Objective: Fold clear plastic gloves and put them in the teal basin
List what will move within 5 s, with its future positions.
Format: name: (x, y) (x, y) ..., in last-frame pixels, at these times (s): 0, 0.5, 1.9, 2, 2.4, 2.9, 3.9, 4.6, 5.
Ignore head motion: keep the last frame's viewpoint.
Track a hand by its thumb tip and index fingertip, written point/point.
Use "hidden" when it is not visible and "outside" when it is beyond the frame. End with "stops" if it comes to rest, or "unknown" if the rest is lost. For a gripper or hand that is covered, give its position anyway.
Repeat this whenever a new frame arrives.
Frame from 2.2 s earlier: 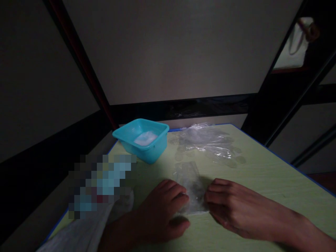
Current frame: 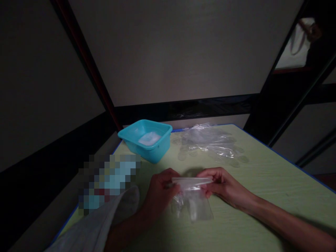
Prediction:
clear plastic glove: (192, 196) (196, 197) (196, 213) (195, 219) (191, 205) (177, 181) (177, 173) (175, 129) (163, 142)
teal plastic basin: (146, 141) (146, 141) (146, 141) (146, 141) (146, 141) (146, 141) (147, 139) (178, 148) (179, 152)
left hand: (182, 186)/(184, 188) (178, 182)/(181, 168) (191, 194)/(187, 200) (190, 194)/(187, 201) (186, 182)/(181, 194) (172, 166)/(169, 178) (142, 140)/(137, 148) (162, 163)/(157, 167) (164, 167)/(157, 172)
right hand: (199, 189)/(196, 184) (203, 181)/(200, 184) (196, 193)/(187, 172) (195, 197)/(185, 176) (192, 185)/(187, 171) (186, 183)/(181, 172) (185, 177)/(182, 166) (186, 134)/(177, 123) (168, 144)/(160, 136)

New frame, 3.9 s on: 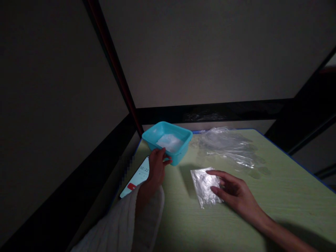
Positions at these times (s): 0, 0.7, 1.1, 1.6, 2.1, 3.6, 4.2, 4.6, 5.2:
clear plastic glove: (206, 187) (206, 150) (186, 150) (185, 153) (186, 152) (172, 144) stops
teal plastic basin: (168, 143) (200, 157) (201, 161) (202, 162) (201, 161) (182, 147) (172, 144) stops
left hand: (167, 148)/(162, 153) (190, 175)/(184, 175) (192, 178)/(184, 180) (194, 179)/(187, 180) (193, 178)/(186, 180) (179, 160)/(172, 163) (170, 150)/(164, 155) (176, 159)/(172, 166) (212, 223)/(203, 218)
right hand: (209, 187)/(205, 175) (213, 149)/(204, 137) (190, 151)/(181, 142) (189, 153)/(180, 144) (192, 148)/(182, 139) (208, 136)/(199, 133) (231, 153)/(225, 149) (232, 154)/(227, 155) (233, 151)/(232, 155)

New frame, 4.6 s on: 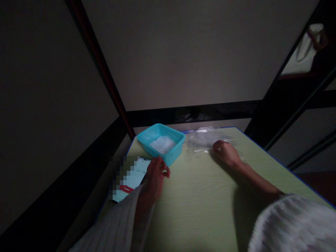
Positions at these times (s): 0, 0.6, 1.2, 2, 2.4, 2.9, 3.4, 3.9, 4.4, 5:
clear plastic glove: (210, 143) (210, 145) (207, 146) (212, 168) (206, 191) (204, 187) (206, 188) (216, 202) (216, 200) (220, 202)
left hand: (164, 156)/(161, 164) (195, 208)/(189, 205) outside (183, 173)/(182, 172) (179, 170)/(172, 164) (174, 184)/(170, 160) (186, 194)/(196, 185) (203, 231)/(217, 214) (209, 243)/(215, 220) (205, 240)/(208, 203)
right hand: (216, 150)/(212, 151) (217, 147)/(216, 151) (211, 147)/(212, 144) (215, 171)/(213, 175) (209, 182)/(205, 181) (210, 177)/(201, 160) (220, 184)/(225, 185) (221, 167)/(224, 172) (214, 168)/(206, 163) (205, 163)/(201, 155)

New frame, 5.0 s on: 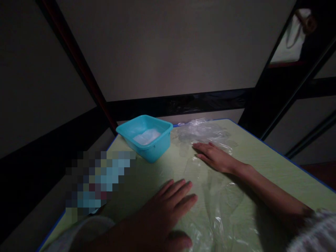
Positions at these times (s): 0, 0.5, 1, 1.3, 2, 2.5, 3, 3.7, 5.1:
clear plastic glove: (213, 200) (200, 203) (200, 198) (202, 199) (199, 203) (188, 196) (188, 198) (194, 202) (193, 201)
left hand: outside/(199, 202) (189, 231)/(190, 189) outside/(205, 216) outside/(206, 214) outside/(211, 227) outside/(212, 215) outside/(219, 233) outside/(212, 221) (164, 174)/(163, 161)
right hand: (196, 155)/(192, 148) (188, 170)/(179, 159) (193, 179)/(183, 158) (195, 163)/(187, 151) (186, 175)/(176, 161) (201, 183)/(190, 165) (203, 188)/(191, 167) (195, 183)/(183, 164) (190, 166)/(184, 153)

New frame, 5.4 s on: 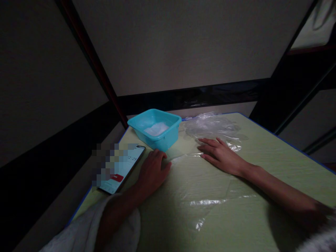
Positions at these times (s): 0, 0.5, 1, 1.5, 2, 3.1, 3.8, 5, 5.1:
clear plastic glove: (200, 185) (194, 182) (198, 169) (204, 182) (205, 188) (195, 190) (197, 192) (197, 196) (197, 196)
left hand: (168, 163)/(167, 162) (175, 160)/(172, 164) (187, 184)/(178, 188) (201, 242)/(198, 251) (189, 191)/(194, 186) (184, 183)/(188, 165) (187, 188)/(190, 168) (192, 200)/(194, 174) (192, 202)/(194, 174)
right hand: (201, 155)/(197, 150) (202, 157)/(198, 154) (200, 199)/(183, 197) (203, 159)/(191, 145) (213, 145)/(206, 146) (205, 166)/(190, 165) (211, 169)/(192, 167) (213, 194)/(197, 188) (215, 193)/(199, 190)

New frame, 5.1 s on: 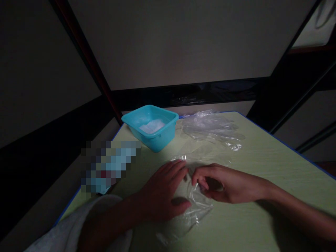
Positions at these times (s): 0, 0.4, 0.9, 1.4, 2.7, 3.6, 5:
clear plastic glove: (192, 196) (194, 188) (195, 183) (196, 184) (213, 187) (211, 193) (208, 196)
left hand: (187, 202)/(190, 173) (187, 198)/(193, 183) (183, 207)/(191, 180) (179, 206)/(189, 180) outside/(225, 227) (187, 197)/(192, 175) (182, 187)/(193, 174)
right hand: (211, 193)/(195, 190) (214, 186)/(194, 176) (219, 184)/(197, 168) (209, 179)/(194, 166) (214, 149)/(207, 147) (204, 152)/(195, 149) unknown

